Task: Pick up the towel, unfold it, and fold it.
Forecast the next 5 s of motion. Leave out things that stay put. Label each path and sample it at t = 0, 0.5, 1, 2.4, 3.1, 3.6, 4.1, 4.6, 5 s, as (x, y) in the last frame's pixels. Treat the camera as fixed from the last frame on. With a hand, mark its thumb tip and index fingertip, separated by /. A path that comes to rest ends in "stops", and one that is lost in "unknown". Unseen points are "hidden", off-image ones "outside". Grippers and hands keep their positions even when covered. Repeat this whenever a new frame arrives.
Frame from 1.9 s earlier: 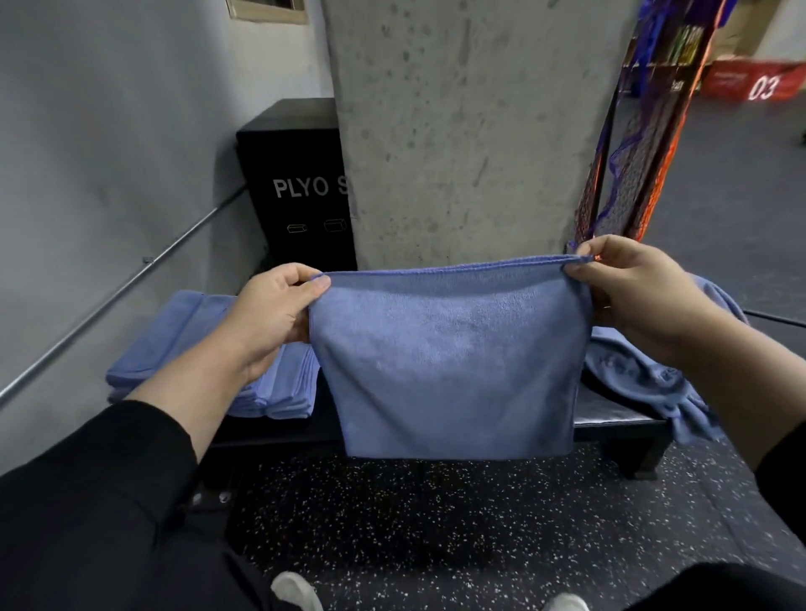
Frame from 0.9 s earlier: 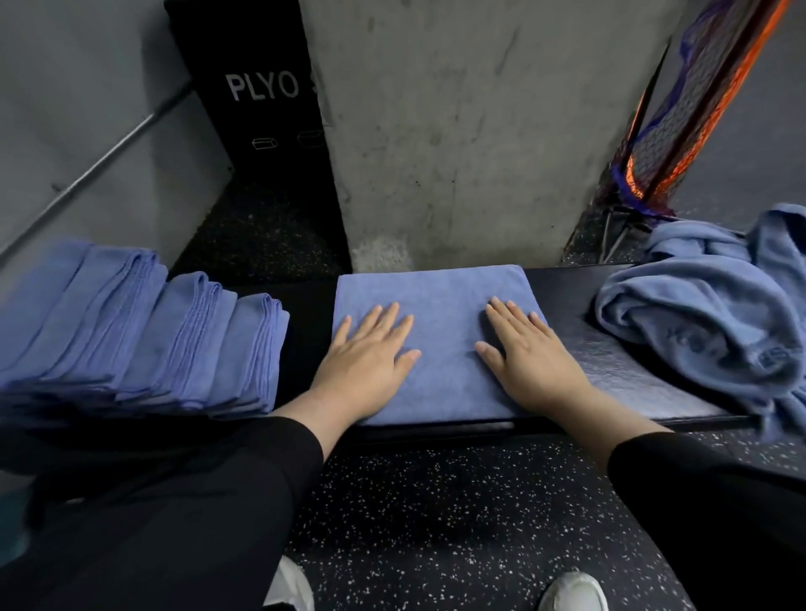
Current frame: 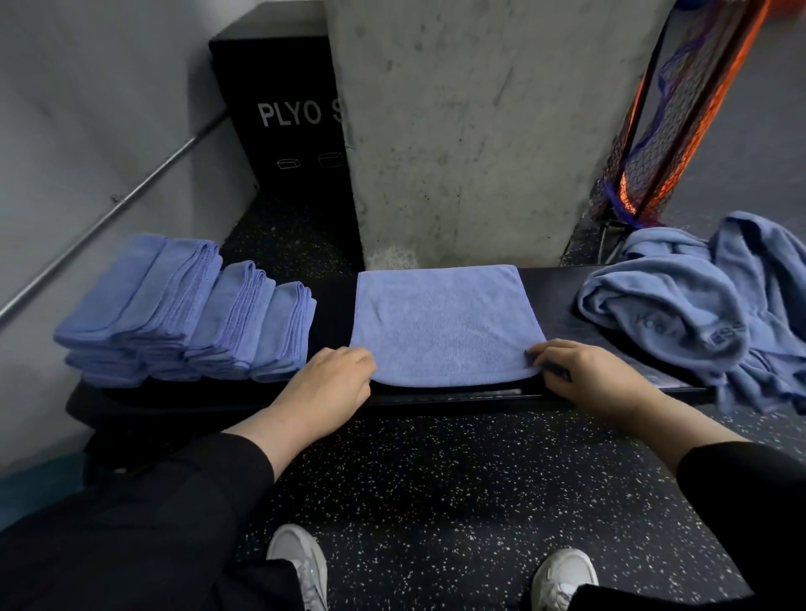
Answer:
blue towel: (445, 326) (457, 375) (453, 357) (448, 324) (440, 324) (452, 322) (439, 343) stops
left hand: (360, 379)/(361, 385) (351, 360)/(334, 374) (354, 314)/(353, 325) (388, 333)/(387, 326) (394, 372)/(396, 361) (407, 356)/(396, 364) (400, 325)/(408, 302) (409, 301)/(413, 278) (418, 338)/(418, 306)
right hand: (545, 377)/(536, 371) (560, 352)/(563, 369) (532, 304)/(536, 314) (426, 348)/(443, 346) (458, 413)/(450, 378) (484, 337)/(491, 351) (482, 314)/(484, 322) (469, 275)/(472, 270) (457, 339)/(454, 310)

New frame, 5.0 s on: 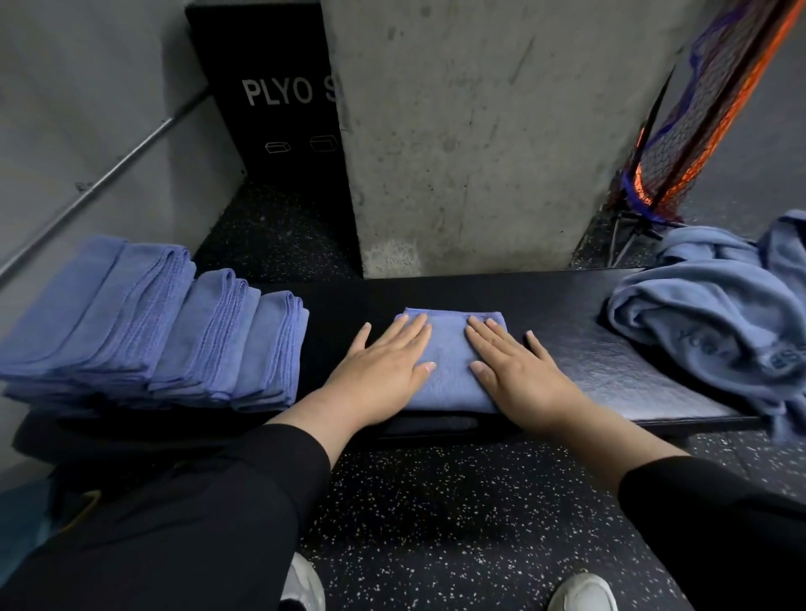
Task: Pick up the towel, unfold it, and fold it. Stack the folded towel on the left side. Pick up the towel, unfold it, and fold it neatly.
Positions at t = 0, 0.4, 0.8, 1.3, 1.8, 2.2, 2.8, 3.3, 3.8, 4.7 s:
blue towel: (451, 359) (452, 360) (458, 369) (456, 366) (459, 359) (463, 337) (315, 307) (289, 311) (264, 323) (265, 320)
left hand: (428, 358)/(426, 318) (424, 379)/(425, 349) (430, 391)/(415, 386) (424, 348)/(407, 347) (445, 382)/(433, 323) (441, 353)/(427, 322) (290, 321)/(272, 300) (92, 341)/(112, 320) (165, 381)/(199, 368) (338, 292)/(356, 274)
right hand: (473, 359)/(468, 323) (489, 415)/(481, 372) (502, 382)/(503, 378) (492, 358)/(496, 336) (480, 390)/(479, 331) (491, 312)/(494, 302) (367, 277)/(364, 271) (295, 254)/(295, 256) (268, 295)/(289, 302) (417, 296)/(423, 294)

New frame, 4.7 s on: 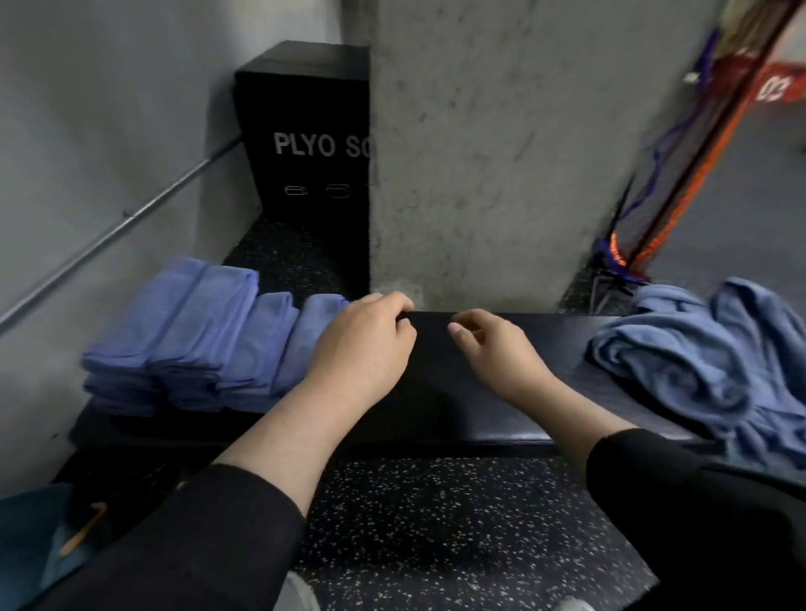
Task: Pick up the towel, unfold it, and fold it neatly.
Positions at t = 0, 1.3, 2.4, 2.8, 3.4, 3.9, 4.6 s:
blue towel: (674, 362) (601, 337) (509, 365) (505, 352) (532, 352) (593, 307) hidden
left hand: (400, 314)/(411, 301) (542, 325)/(527, 302) (489, 296)/(496, 307) (483, 292)/(485, 307) (451, 309)/(448, 317) (385, 158)/(389, 180) outside
right hand: (452, 323)/(453, 323) (601, 299)/(585, 311) (479, 350)/(495, 340) (525, 331)/(522, 328) (594, 310)/(598, 315) (732, 231)/(724, 240) outside

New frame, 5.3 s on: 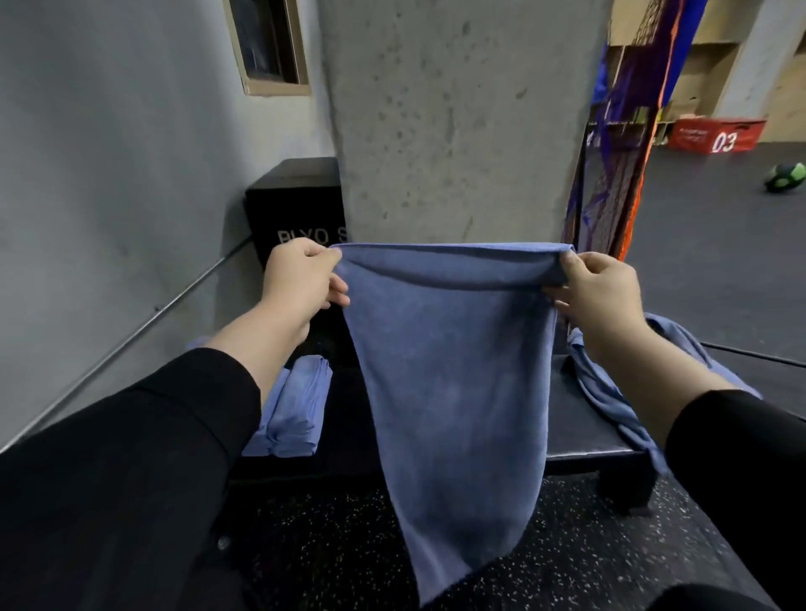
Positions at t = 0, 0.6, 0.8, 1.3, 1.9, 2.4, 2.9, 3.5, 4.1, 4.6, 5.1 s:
blue towel: (456, 397) (456, 437) (452, 436) (448, 436) (457, 433) (459, 425) (452, 421) (454, 422) (456, 409) (454, 415) (453, 436)
left hand: (332, 249)/(333, 261) (434, 418)/(424, 394) (430, 415)/(418, 387) (417, 380)/(406, 362) (440, 389)/(429, 367) (442, 411)/(437, 416) (405, 478)/(403, 470) (391, 480)/(391, 474) (379, 455)/(377, 458) (375, 457)/(369, 470) (371, 449)/(377, 456)
right hand: (562, 250)/(553, 279) (449, 413)/(465, 397) (447, 408)/(461, 382) (454, 392)/(462, 369) (461, 378)/(467, 359) (453, 380)/(455, 371) (497, 475)/(488, 444) (542, 467)/(529, 459) (543, 442)/(539, 443) (550, 457)/(543, 460) (540, 424)/(543, 437)

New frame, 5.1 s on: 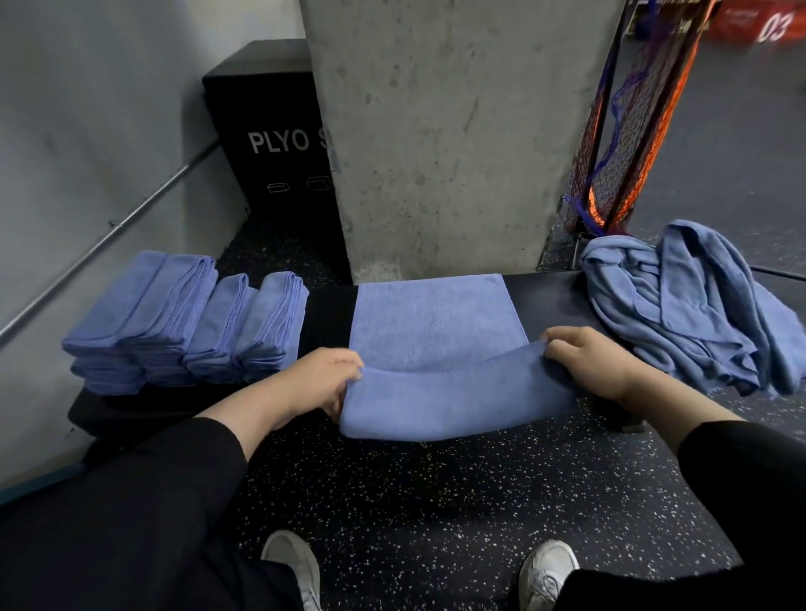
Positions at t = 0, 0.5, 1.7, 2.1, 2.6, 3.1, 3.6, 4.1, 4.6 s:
blue towel: (447, 362) (442, 337) (443, 338) (438, 348) (445, 358) (445, 358) (446, 366) (447, 364) (445, 350)
left hand: (351, 377)/(359, 384) (357, 295)/(361, 303) (351, 278)/(358, 288) (370, 299)/(368, 310) (365, 316)/(358, 328) (349, 301)/(354, 311) (366, 303)/(370, 292) (368, 303)/(368, 308) (345, 286)/(342, 295)
right hand: (549, 347)/(553, 362) (521, 294)/(517, 307) (526, 263)/(523, 276) (499, 296)/(501, 310) (524, 308)/(522, 315) (508, 284)/(510, 298) (491, 299)/(495, 285) (505, 307)/(507, 300) (539, 274)/(547, 277)

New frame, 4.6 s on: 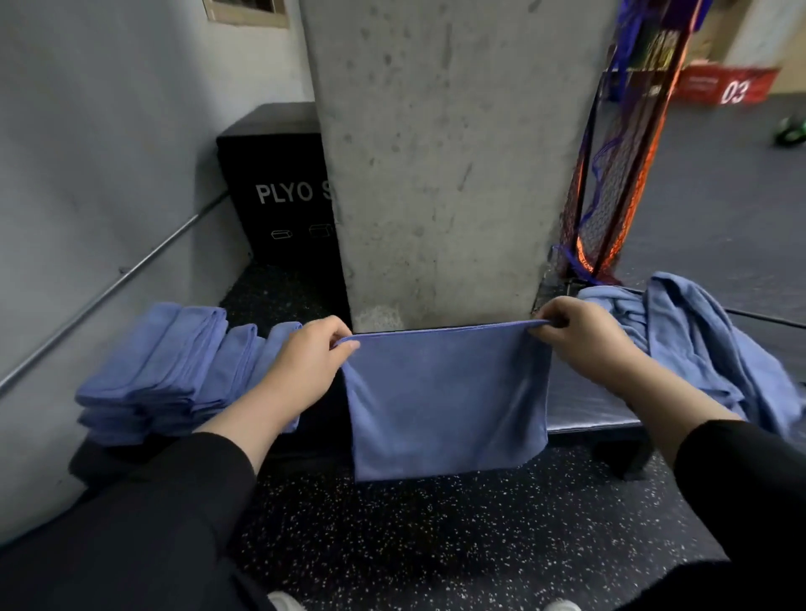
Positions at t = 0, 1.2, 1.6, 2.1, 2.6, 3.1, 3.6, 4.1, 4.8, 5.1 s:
blue towel: (447, 401) (454, 406) (444, 369) (442, 369) (446, 367) (452, 368) (450, 373) (446, 370) (450, 387) (447, 379)
left hand: (351, 338)/(348, 346) (299, 281)/(311, 298) (400, 299)/(403, 283) (445, 401)/(445, 372) (444, 401)/(444, 371) (444, 401)/(445, 371) (412, 430)/(412, 400) (356, 420)/(360, 414) (348, 369)/(358, 372) (358, 347)/(364, 346)
right hand: (534, 327)/(542, 329) (595, 267)/(581, 272) (501, 302)/(512, 298) (512, 385)/(523, 391) (510, 372)/(519, 366) (537, 400)/(535, 395) (525, 427)/(516, 408) (540, 405)/(530, 403) (527, 346)/(525, 353) (509, 331)/(512, 334)

